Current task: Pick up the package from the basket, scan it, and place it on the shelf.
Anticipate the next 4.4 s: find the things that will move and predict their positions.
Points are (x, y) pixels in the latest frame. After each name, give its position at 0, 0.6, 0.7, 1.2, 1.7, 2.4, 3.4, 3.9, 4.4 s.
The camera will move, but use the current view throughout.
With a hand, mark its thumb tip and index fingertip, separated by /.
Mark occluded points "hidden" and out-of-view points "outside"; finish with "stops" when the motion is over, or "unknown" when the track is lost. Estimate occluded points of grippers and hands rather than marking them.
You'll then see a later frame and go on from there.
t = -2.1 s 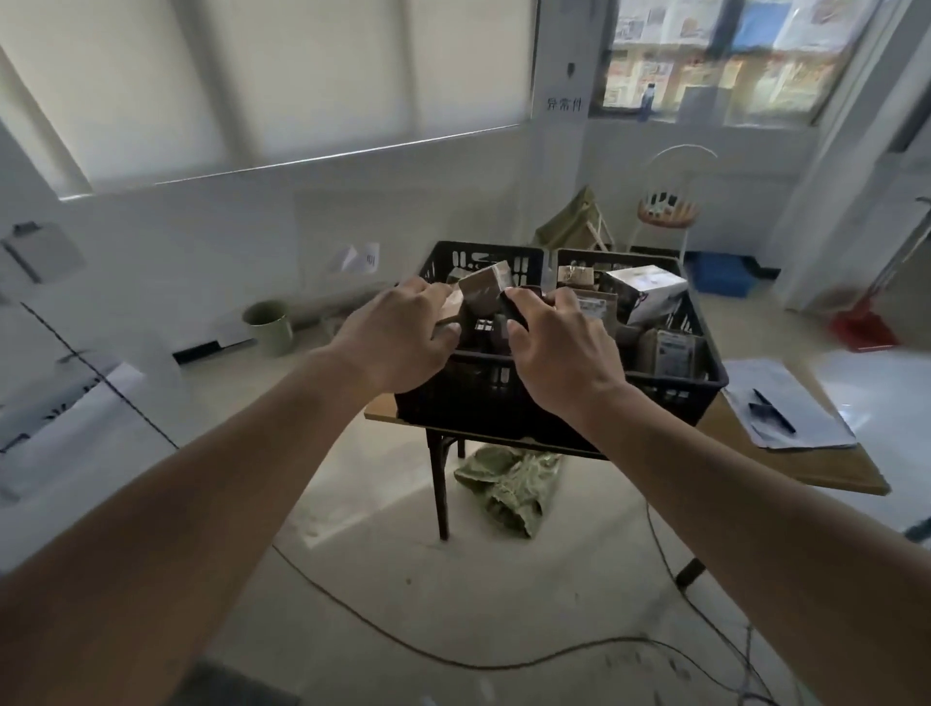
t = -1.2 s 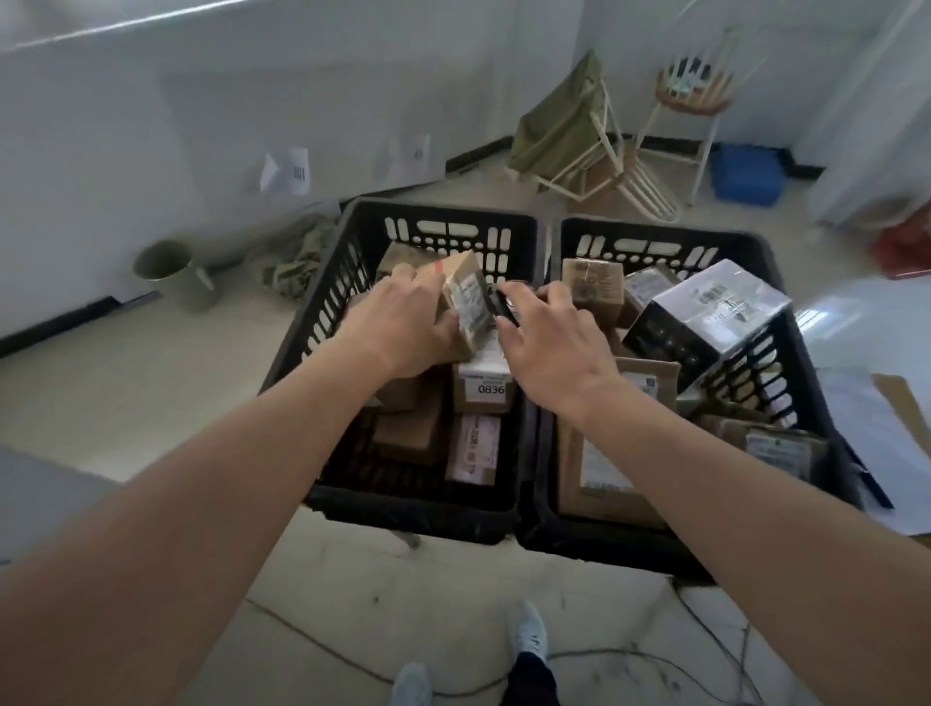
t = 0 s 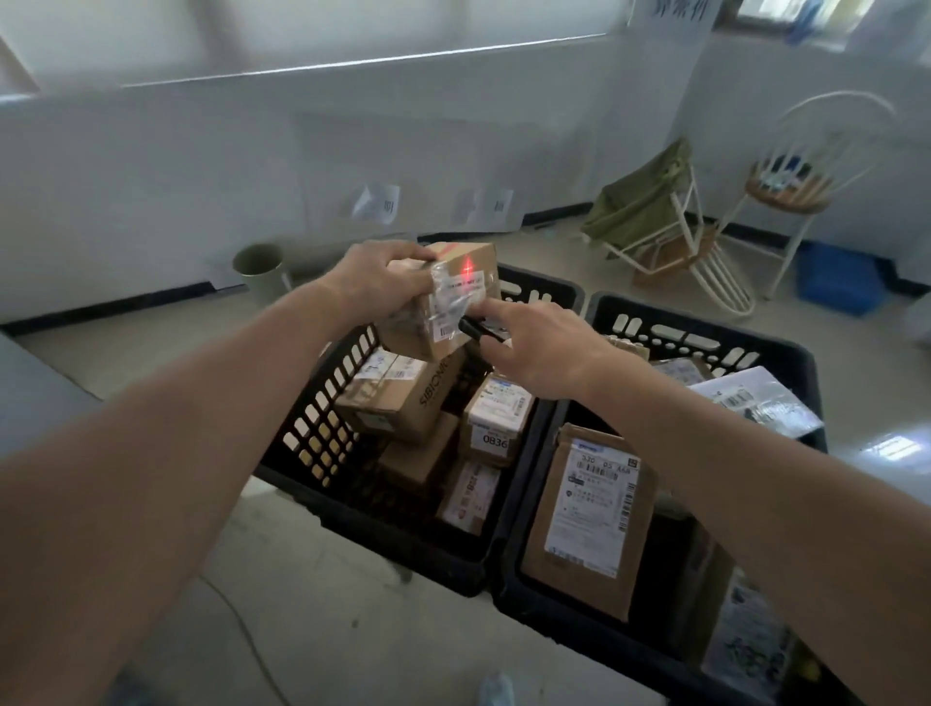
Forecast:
brown cardboard box with taped white label: (444, 300) (407, 254) (398, 253) (349, 256) (275, 264) (231, 276) (300, 294) outside hidden
black handheld scanner: (482, 329) (464, 326) (464, 327) (428, 346) (347, 386) (292, 417) (417, 396) (215, 369) hidden
left hand: (434, 275)/(442, 253) (380, 253)/(398, 201) (369, 253)/(390, 200) (311, 266)/(339, 203) (228, 270)/(249, 214) (167, 279)/(195, 228) (252, 307)/(261, 228) outside unknown
right hand: (477, 333)/(465, 310) (461, 336)/(439, 303) (460, 337)/(437, 304) (421, 360)/(406, 322) (337, 405)/(322, 356) (281, 440)/(275, 382) (412, 414)/(368, 357) (148, 275)/(133, 227) unknown

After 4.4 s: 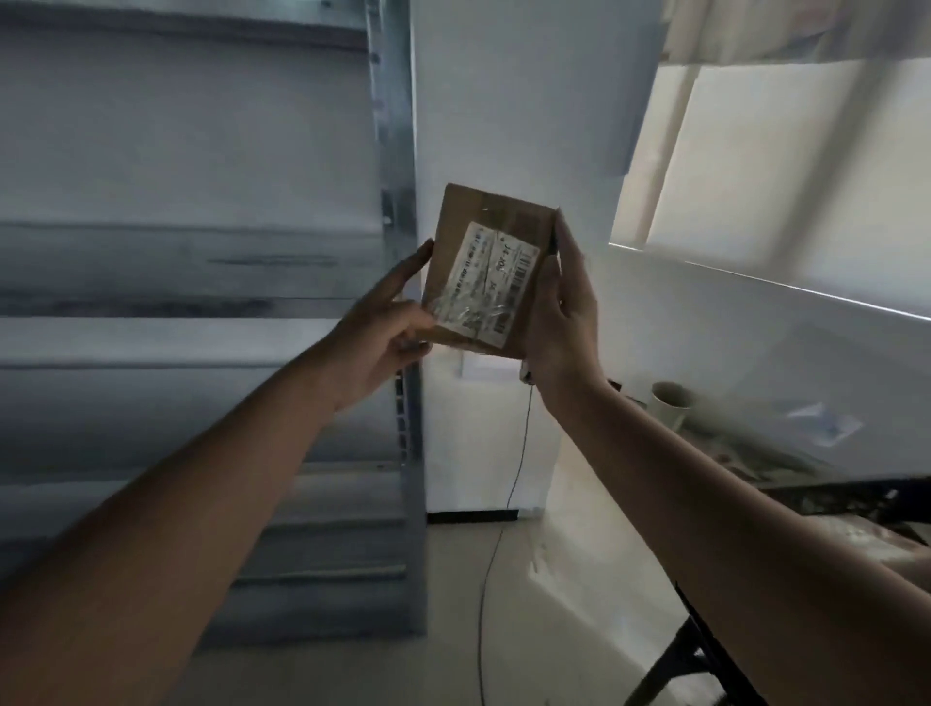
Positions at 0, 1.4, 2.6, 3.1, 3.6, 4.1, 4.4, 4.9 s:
brown cardboard box with taped white label: (487, 272) outside outside outside outside outside outside outside
black handheld scanner: (529, 367) hidden outside outside outside outside outside outside
left hand: (437, 324)/(442, 249) outside outside outside outside outside outside outside
right hand: (548, 260)/(558, 224) outside outside outside outside outside outside outside

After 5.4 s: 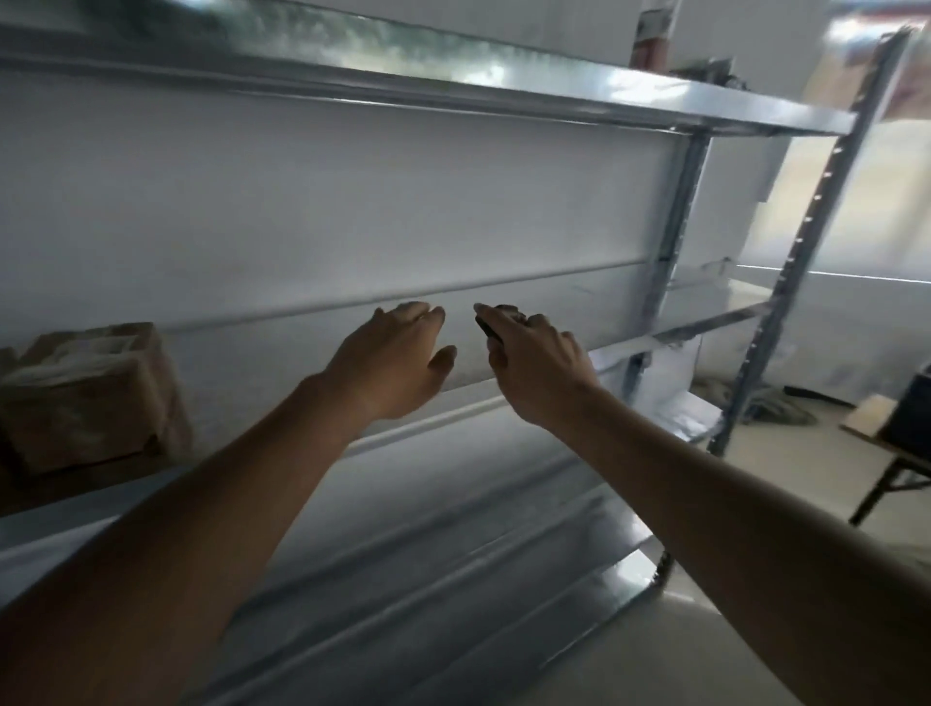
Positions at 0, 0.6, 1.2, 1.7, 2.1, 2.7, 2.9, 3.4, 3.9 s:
black handheld scanner: (492, 323) (919, 360) outside outside outside outside outside outside outside
left hand: (451, 345)/(436, 315) (896, 369)/(858, 333) outside outside outside outside outside outside outside
right hand: (487, 334)/(476, 299) (902, 371)/(895, 334) outside outside outside outside outside outside outside

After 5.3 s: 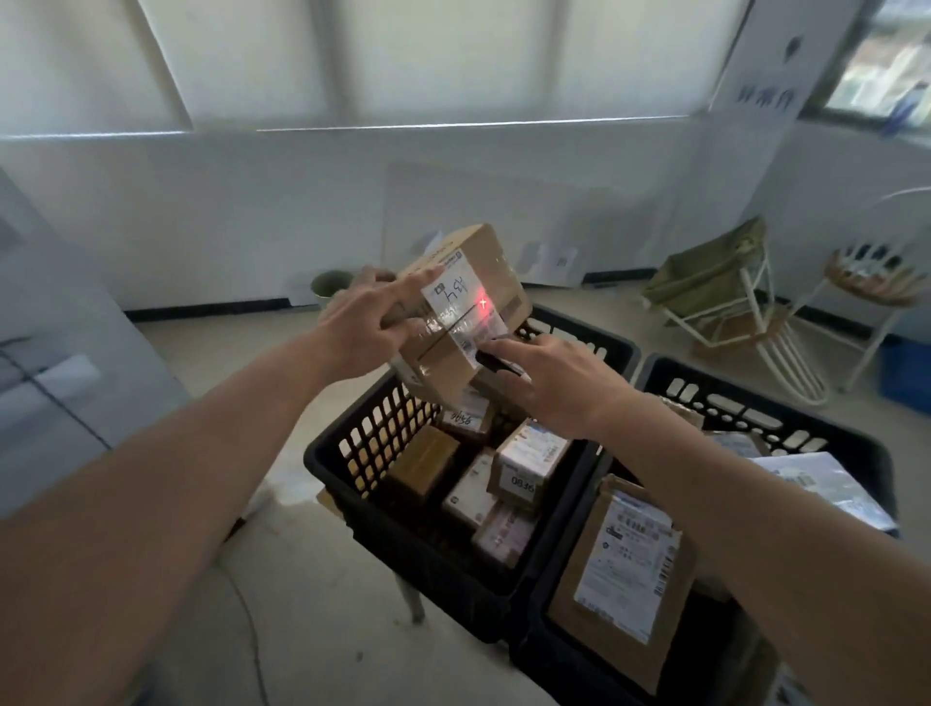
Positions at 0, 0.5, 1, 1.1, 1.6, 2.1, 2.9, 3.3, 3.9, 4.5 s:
brown cardboard box marked 134: (457, 311) (402, 276) (344, 271) (338, 270) (330, 263) (332, 254) (339, 251) (336, 254) (345, 206) (48, 299)
black handheld scanner: (496, 360) (462, 360) (421, 372) (413, 372) (383, 376) (379, 360) (412, 352) (406, 342) (462, 276) (286, 404)
left hand: (418, 321)/(438, 263) (356, 276)/(386, 221) (311, 268)/(345, 214) (306, 267)/(339, 211) (298, 252)/(329, 201) (303, 247)/(334, 198) (309, 239)/(343, 191) (301, 243)/(332, 193) (271, 229)/(258, 149) outside
right hand: (494, 369)/(480, 336) (457, 366)/(433, 336) (416, 382)/(395, 348) (407, 383)/(387, 348) (378, 380)/(357, 348) (369, 370)/(353, 342) (406, 360)/(387, 329) (396, 346)/(382, 311) (471, 218)/(485, 171) (237, 242)/(205, 173)

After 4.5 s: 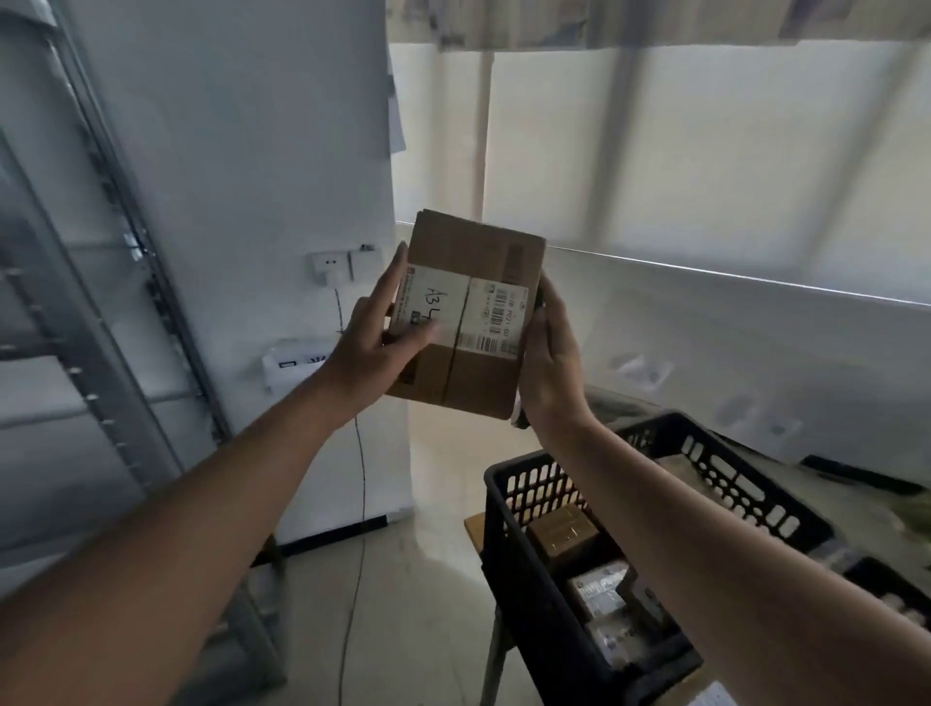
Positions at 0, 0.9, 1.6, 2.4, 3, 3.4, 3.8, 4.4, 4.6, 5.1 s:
brown cardboard box marked 134: (465, 314) outside hidden hidden hidden outside outside outside outside outside
black handheld scanner: (522, 410) hidden outside outside outside outside outside outside outside outside
left hand: (433, 321)/(407, 242) outside unknown
right hand: (541, 314)/(538, 277) outside outside unknown

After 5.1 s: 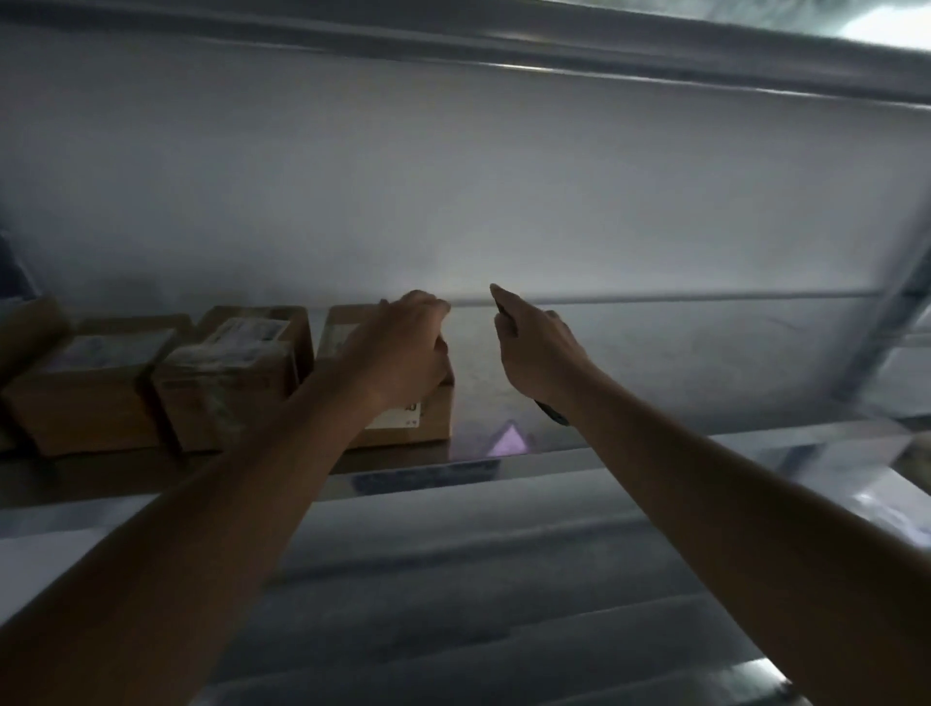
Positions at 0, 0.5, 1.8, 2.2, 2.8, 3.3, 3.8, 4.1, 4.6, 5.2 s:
black handheld scanner: (532, 371) (794, 393) outside outside outside outside outside outside outside outside
left hand: (430, 339)/(444, 312) (750, 411)/(719, 348) outside outside outside outside outside outside outside outside
right hand: (505, 313)/(496, 283) (791, 410)/(784, 355) outside outside outside outside outside outside outside outside

